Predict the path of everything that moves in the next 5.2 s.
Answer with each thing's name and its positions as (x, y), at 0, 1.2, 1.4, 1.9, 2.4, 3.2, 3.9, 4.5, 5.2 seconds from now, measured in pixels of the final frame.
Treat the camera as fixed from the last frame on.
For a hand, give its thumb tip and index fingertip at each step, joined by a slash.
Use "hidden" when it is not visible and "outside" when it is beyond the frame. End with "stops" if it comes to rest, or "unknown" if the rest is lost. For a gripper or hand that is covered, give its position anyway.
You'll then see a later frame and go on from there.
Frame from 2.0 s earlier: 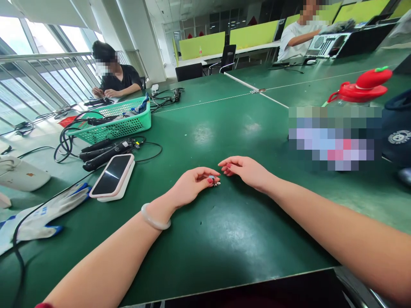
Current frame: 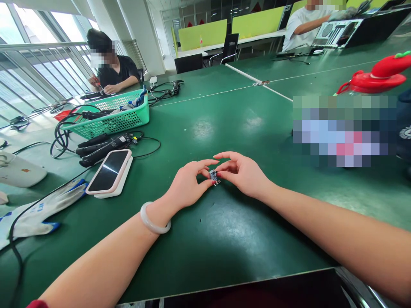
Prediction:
small blue circuit board: (214, 175) (209, 174) (212, 176) (211, 176) (208, 170) (212, 180) (212, 180) (203, 171) (210, 173)
left hand: (214, 181)/(217, 163) (210, 177)/(211, 170) (216, 182)/(213, 174) (218, 183)/(211, 174) (213, 177)/(205, 169) (220, 187)/(210, 178) (220, 188)/(211, 179) (207, 176)/(201, 171) (216, 181)/(206, 174)
right hand: (217, 173)/(214, 159) (224, 175)/(225, 181) (221, 173)/(222, 178) (217, 176)/(217, 179) (232, 176)/(229, 177) (217, 176)/(214, 181) (214, 179)/(218, 179) (215, 183)/(213, 183) (216, 174)/(218, 176)

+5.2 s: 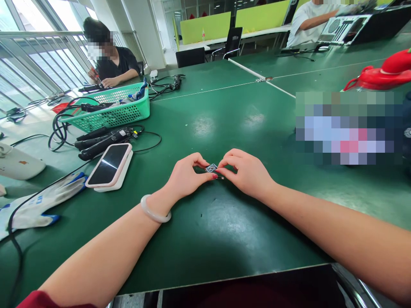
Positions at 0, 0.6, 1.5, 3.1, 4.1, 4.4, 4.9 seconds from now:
left hand: (218, 176)/(208, 169) (216, 173)/(207, 168) (218, 177)/(209, 171) (218, 176)/(217, 168) (155, 156)/(158, 154) (154, 154)/(157, 152) (156, 149)/(159, 146)
right hand: (218, 170)/(219, 171) (220, 179)/(222, 177) (226, 180)/(225, 182) (213, 177)/(220, 176) (223, 167)/(226, 173) stops

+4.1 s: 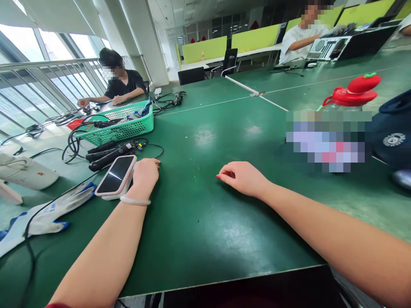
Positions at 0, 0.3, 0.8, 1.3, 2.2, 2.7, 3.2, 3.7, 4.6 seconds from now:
left hand: (158, 166)/(161, 164) (157, 165)/(159, 163) (158, 160)/(162, 157) (215, 178)/(219, 172) (211, 181)/(212, 169) (214, 183)/(216, 171) (213, 183)/(216, 164) (209, 178)/(213, 172) (215, 188)/(211, 180)
right hand: (218, 175)/(222, 181) (219, 176)/(222, 182) (220, 175)/(221, 181) (217, 183)/(214, 180) (219, 177)/(216, 177) (219, 176)/(216, 171) (217, 178)/(213, 170) (218, 182)/(220, 186) (215, 180)/(214, 184)

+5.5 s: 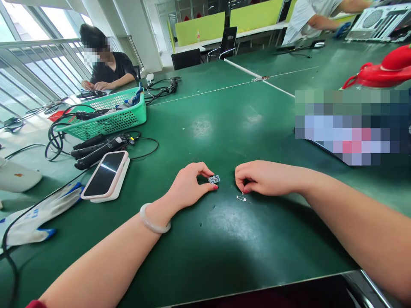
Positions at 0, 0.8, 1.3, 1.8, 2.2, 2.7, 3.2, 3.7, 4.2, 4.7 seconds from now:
tiny silver connector: (241, 198) (241, 198) (241, 198) (241, 198) (241, 198) (241, 198) (241, 198) (224, 176) stops
left hand: (216, 187)/(212, 178) (223, 193)/(213, 183) (223, 192)/(212, 183) (214, 183)/(207, 177) (216, 184)/(206, 178) (219, 185)/(207, 177) stops
right hand: (248, 188)/(248, 194) (221, 182)/(219, 187) (221, 179)/(222, 184) (221, 183)/(221, 185) (221, 179)/(222, 182) (223, 179)/(224, 183) (240, 203)/(240, 195) (222, 180)/(237, 188) (225, 173)/(227, 176) (227, 175)/(228, 177)

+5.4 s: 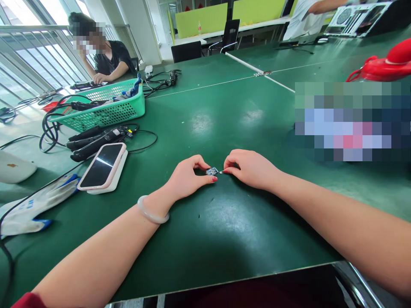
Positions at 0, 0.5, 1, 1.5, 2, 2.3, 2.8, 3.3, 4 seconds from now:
small blue circuit board: hidden hidden hidden hidden hidden hidden hidden (191, 163) (203, 164)
left hand: (217, 180)/(207, 172) (219, 182)/(208, 173) (218, 180)/(208, 172) (217, 169)/(218, 161) (167, 153)/(173, 147) unknown
right hand: (225, 169)/(228, 173) (218, 170)/(217, 174) (218, 169)/(214, 168) (212, 173)/(218, 172) (222, 159)/(225, 161) (225, 156)/(228, 161) (227, 155)/(228, 162) (218, 172)/(216, 168) (219, 170)/(217, 173)

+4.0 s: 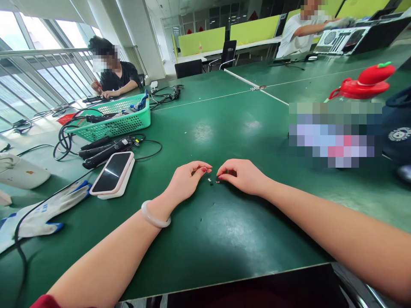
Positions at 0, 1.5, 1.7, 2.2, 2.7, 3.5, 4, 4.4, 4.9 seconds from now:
small blue circuit board: (205, 170) (213, 174) (208, 171) (206, 170) (207, 171) (209, 174) (204, 171) (209, 174) (211, 175)
left hand: (206, 167)/(212, 168) (214, 177)/(215, 163) (211, 172)/(211, 163) (208, 171)/(210, 164) (210, 173)/(211, 166) (213, 179)/(210, 172) (206, 175)/(204, 169) (214, 180)/(208, 175) (216, 182)/(210, 177)
right hand: (220, 176)/(218, 179) (222, 169)/(220, 174) (225, 172)/(221, 172) (218, 182)/(219, 182) (220, 179)/(222, 183) (218, 176)/(216, 179) (211, 180)/(212, 182) (216, 172)/(214, 176) (218, 171)/(219, 177)

